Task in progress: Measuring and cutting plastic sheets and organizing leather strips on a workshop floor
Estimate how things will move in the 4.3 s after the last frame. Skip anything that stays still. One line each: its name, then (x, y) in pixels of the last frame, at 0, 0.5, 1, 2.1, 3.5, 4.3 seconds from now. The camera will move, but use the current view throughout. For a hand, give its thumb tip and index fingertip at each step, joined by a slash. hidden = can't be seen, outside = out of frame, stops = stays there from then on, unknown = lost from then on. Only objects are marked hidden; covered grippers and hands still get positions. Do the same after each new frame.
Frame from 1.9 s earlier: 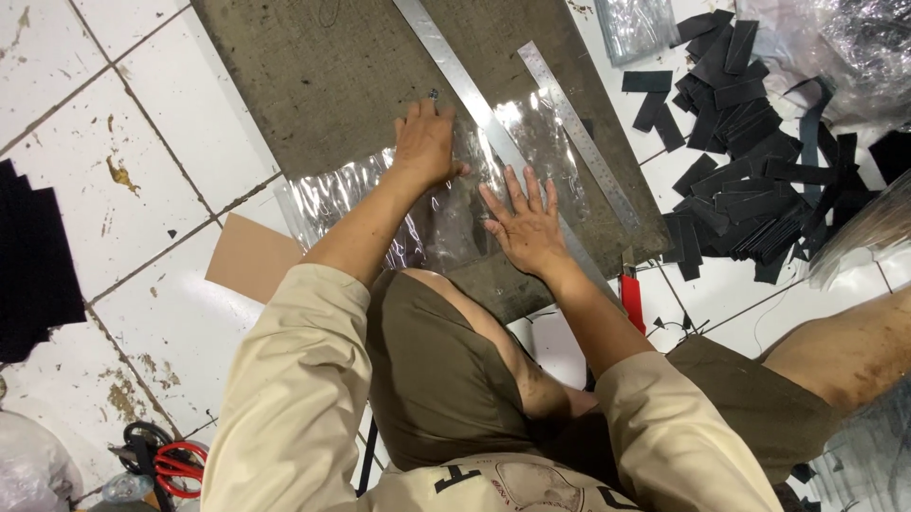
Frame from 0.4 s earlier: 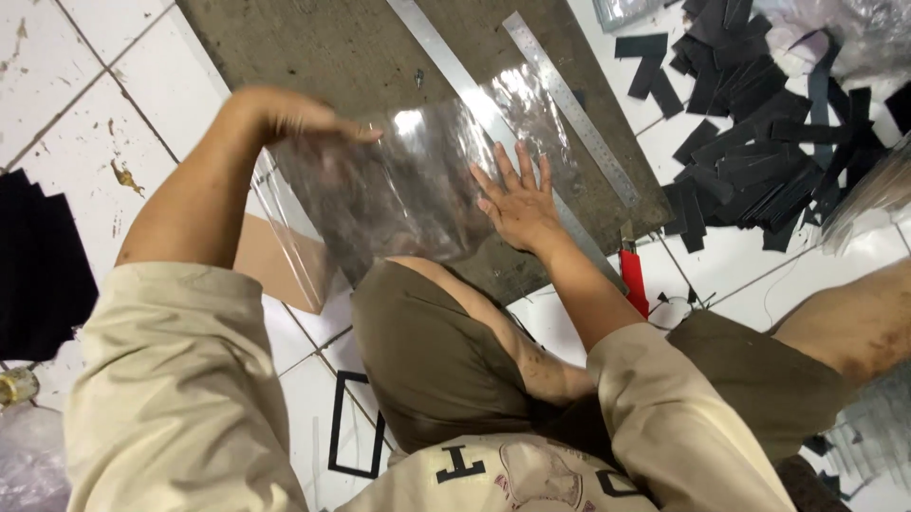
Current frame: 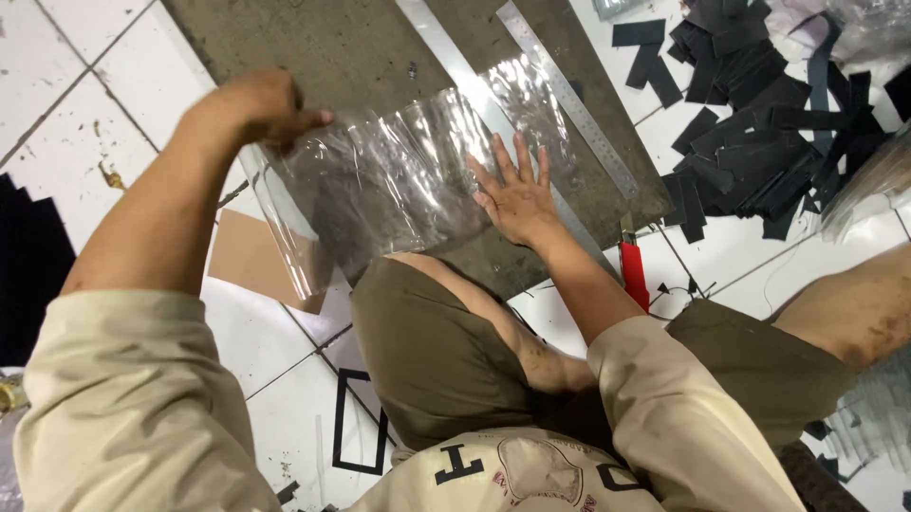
left hand: (332, 120)/(287, 150) (314, 174)/(272, 171) (470, 193)/(454, 134) (387, 240)/(329, 156) (307, 267)/(278, 255) (309, 283)/(286, 263)
right hand: (479, 194)/(474, 155) (477, 192)/(469, 156) (476, 200)/(467, 164) (470, 235)/(454, 188) (471, 199)/(471, 188) (475, 209)/(458, 174)

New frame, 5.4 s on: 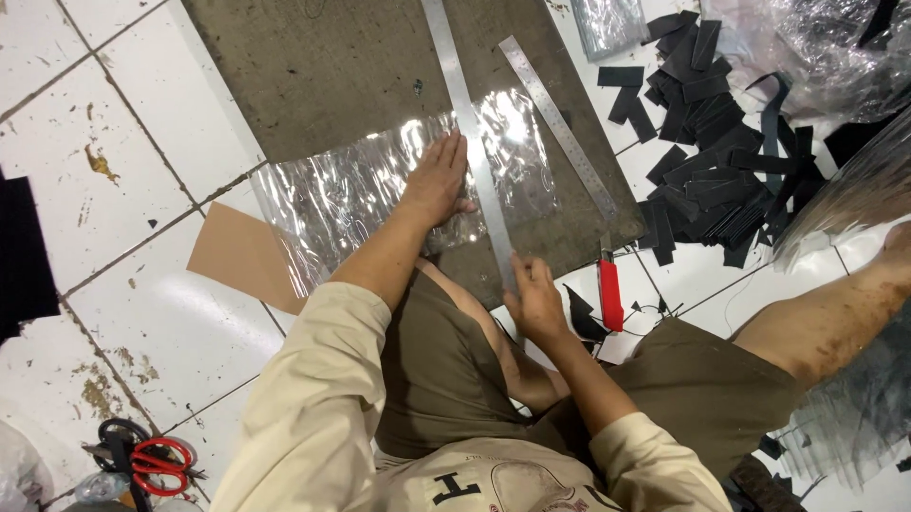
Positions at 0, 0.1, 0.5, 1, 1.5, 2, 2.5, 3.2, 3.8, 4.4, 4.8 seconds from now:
large clear plastic sheet: (406, 191) (406, 188) (385, 179) stops
long steel ruler: (468, 125) (465, 126) (460, 139) stops
short steel ruler: (561, 128) (561, 128) (544, 118) (582, 154) (598, 175) (597, 177) (599, 178) (596, 175) (578, 81) stops
left hand: (472, 211)/(463, 139) (473, 211)/(464, 138) (480, 229)/(476, 146) (484, 233)/(475, 149) (478, 238)/(458, 137) stops
right hand: (507, 294)/(513, 259) (501, 293)/(508, 254) (561, 177)/(574, 158) (609, 173)/(609, 176) (593, 193)/(620, 187) (593, 193)/(619, 188) (593, 192)/(619, 189) (594, 188)/(618, 185) (567, 88)/(603, 90) (564, 87)/(596, 87) (563, 85)/(595, 85)

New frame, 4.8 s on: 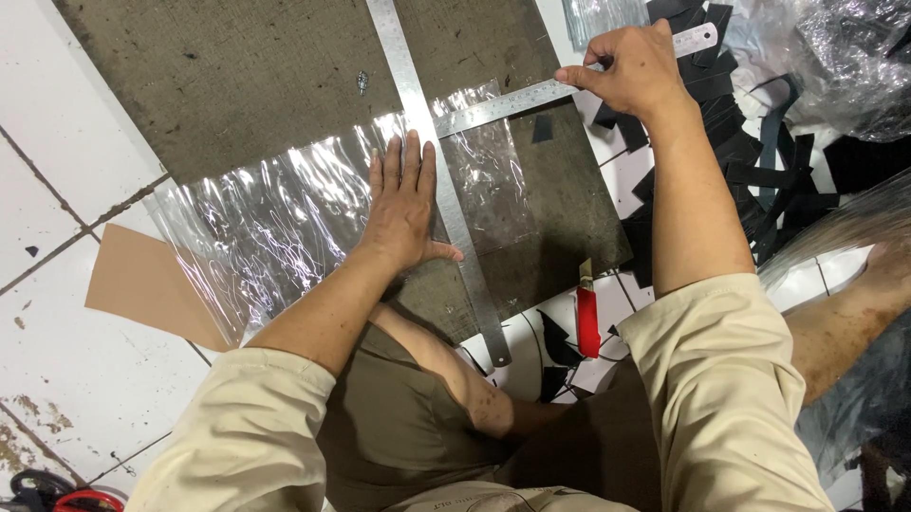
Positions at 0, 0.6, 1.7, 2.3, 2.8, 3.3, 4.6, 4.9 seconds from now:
short steel ruler: (575, 81) (555, 105) (528, 135) stops
red utility knife: (588, 316) (588, 316) (489, 180) (456, 134) (497, 262) (515, 234) (508, 291) (467, 142)
right hand: (558, 76)/(595, 77) (577, 124)/(577, 116) (486, 199)/(484, 156) (476, 159)/(461, 121) (511, 310)/(507, 253) (528, 271)/(519, 222) (536, 329)/(516, 286) (476, 171)/(463, 129)

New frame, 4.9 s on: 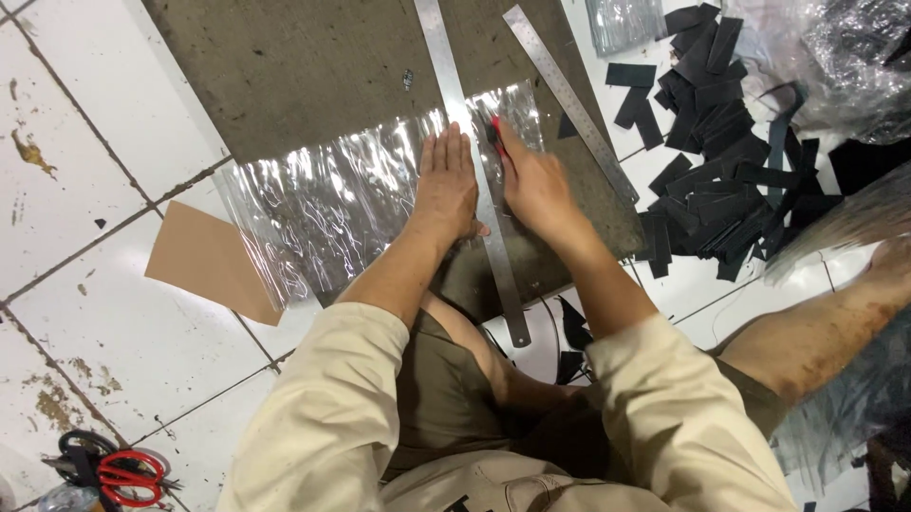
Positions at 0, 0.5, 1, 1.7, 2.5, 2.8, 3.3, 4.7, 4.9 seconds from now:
red utility knife: (498, 134) (488, 156) (525, 288) (477, 118) (535, 228) (482, 112) (503, 224) outside outside
small clear plastic strip: hidden hidden hidden hidden hidden hidden (511, 141) outside outside
left hand: (486, 238)/(463, 138) (482, 236)/(463, 137) (485, 236)/(461, 137) (482, 230)/(461, 132) (485, 230)/(461, 128) (483, 233)/(459, 131) (483, 229)/(458, 125) (503, 219)/(480, 113) (501, 220)/(480, 117)
right hand: (505, 162)/(494, 123) (501, 185)/(496, 147) (539, 322)/(534, 280) (492, 143)/(478, 107) (544, 259)/(538, 213) (492, 140)/(484, 99) (520, 269)/(506, 216) outside outside

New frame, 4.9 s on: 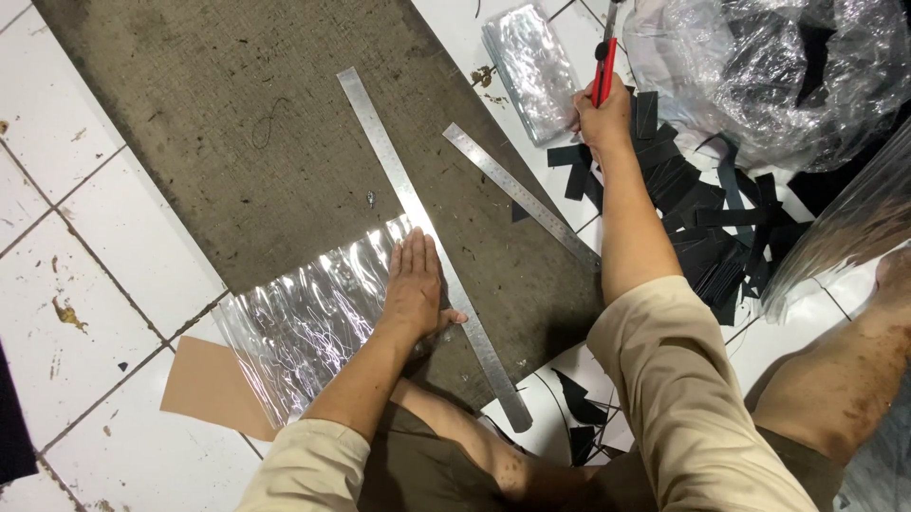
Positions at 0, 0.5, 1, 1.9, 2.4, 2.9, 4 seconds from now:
large clear plastic sheet: (339, 316) (339, 316) (331, 333) (370, 324) (372, 334) (355, 332) (355, 332)
long steel ruler: (433, 246) (433, 246) (433, 246) (462, 226) (416, 246) (413, 258) (405, 261)
short steel ruler: (527, 199) (527, 199) (527, 199) (527, 199) (527, 199) (504, 201) (564, 300)
red utility knife: (605, 65) (606, 184) (617, 353) (602, 402) stops
left hand: (465, 321)/(429, 234) (465, 320)/(427, 237) (367, 359)/(335, 270) (323, 350)/(281, 347) (439, 330)/(404, 252) (445, 347)/(421, 262) (435, 370)/(397, 265)
right hand: (580, 101)/(589, 91) (587, 195)/(612, 178) (601, 346)/(627, 343) (512, 390)/(523, 361) (476, 407)/(486, 378) (512, 253)/(525, 235) (543, 308)/(570, 299)

